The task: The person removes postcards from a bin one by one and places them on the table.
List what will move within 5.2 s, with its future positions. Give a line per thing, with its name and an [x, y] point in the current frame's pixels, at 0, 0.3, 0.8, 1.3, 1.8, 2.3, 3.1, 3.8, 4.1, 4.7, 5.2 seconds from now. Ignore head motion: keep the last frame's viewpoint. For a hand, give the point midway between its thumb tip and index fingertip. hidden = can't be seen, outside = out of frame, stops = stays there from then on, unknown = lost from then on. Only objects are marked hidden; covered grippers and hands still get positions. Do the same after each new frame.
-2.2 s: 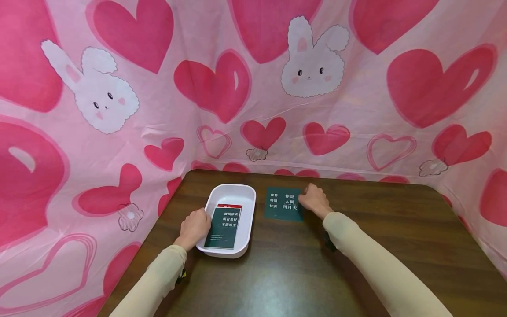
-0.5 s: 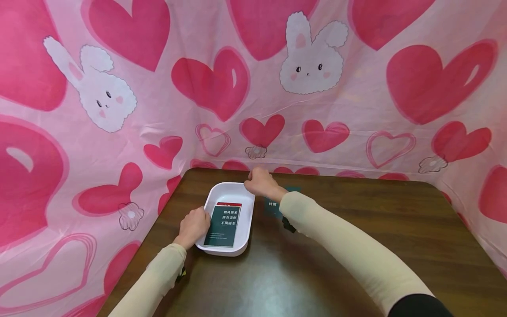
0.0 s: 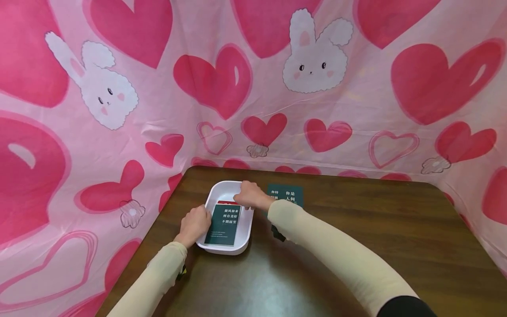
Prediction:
dark green postcard with three lines of white text: [223, 225] [223, 225] [220, 225] [220, 224] [220, 224] [220, 224] [218, 221] [222, 218] [224, 216] [226, 214] [229, 204]
right hand: [236, 198] [230, 210] [225, 216] [224, 214] [221, 215] [222, 215] [228, 209] [231, 212] [231, 211] [230, 208] [235, 198]

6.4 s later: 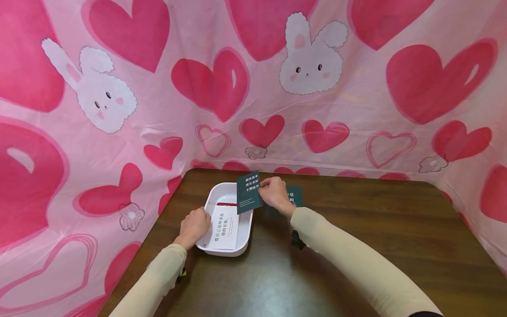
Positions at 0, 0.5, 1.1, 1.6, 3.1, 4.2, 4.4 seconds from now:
dark green postcard with three lines of white text: [250, 193] [259, 190] [276, 190] [291, 192] [302, 201] stops
right hand: [259, 188] [270, 186] [288, 184] [305, 188] [317, 200] [318, 206] [318, 205]

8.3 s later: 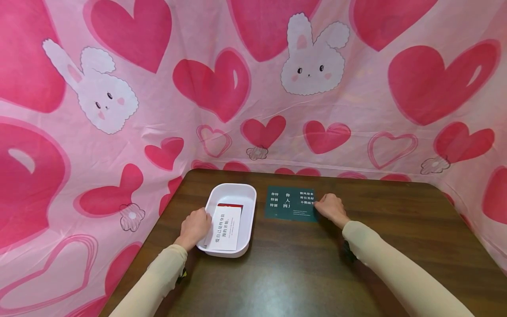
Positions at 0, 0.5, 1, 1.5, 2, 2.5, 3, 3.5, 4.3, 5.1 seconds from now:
right hand: [320, 208] [322, 203] [318, 196] [311, 188] [289, 184] [260, 186] [242, 191] [231, 203] [222, 220] [230, 214]

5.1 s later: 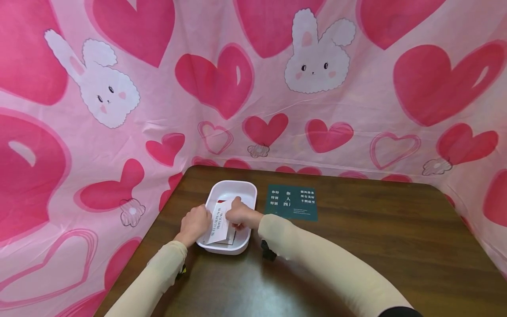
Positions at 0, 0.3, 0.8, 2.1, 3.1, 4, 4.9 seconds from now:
white postcard with sideways text: [219, 223] [219, 221] [220, 219] [237, 202] [253, 191] [269, 186] [285, 185]
right hand: [231, 211] [229, 212] [230, 210] [245, 192] [265, 183] [282, 180] [300, 180]

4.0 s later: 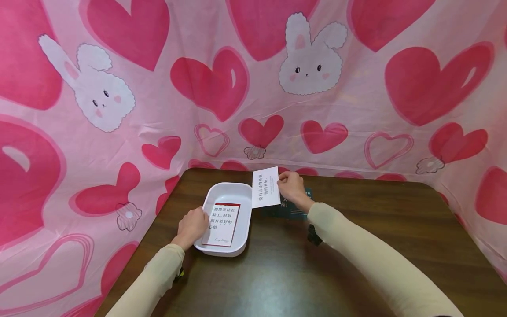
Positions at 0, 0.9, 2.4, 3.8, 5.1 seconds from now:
white postcard with sideways text: [265, 188] [282, 186] [307, 196] [314, 202] [312, 204]
right hand: [278, 181] [296, 180] [321, 191] [328, 198] [328, 204]

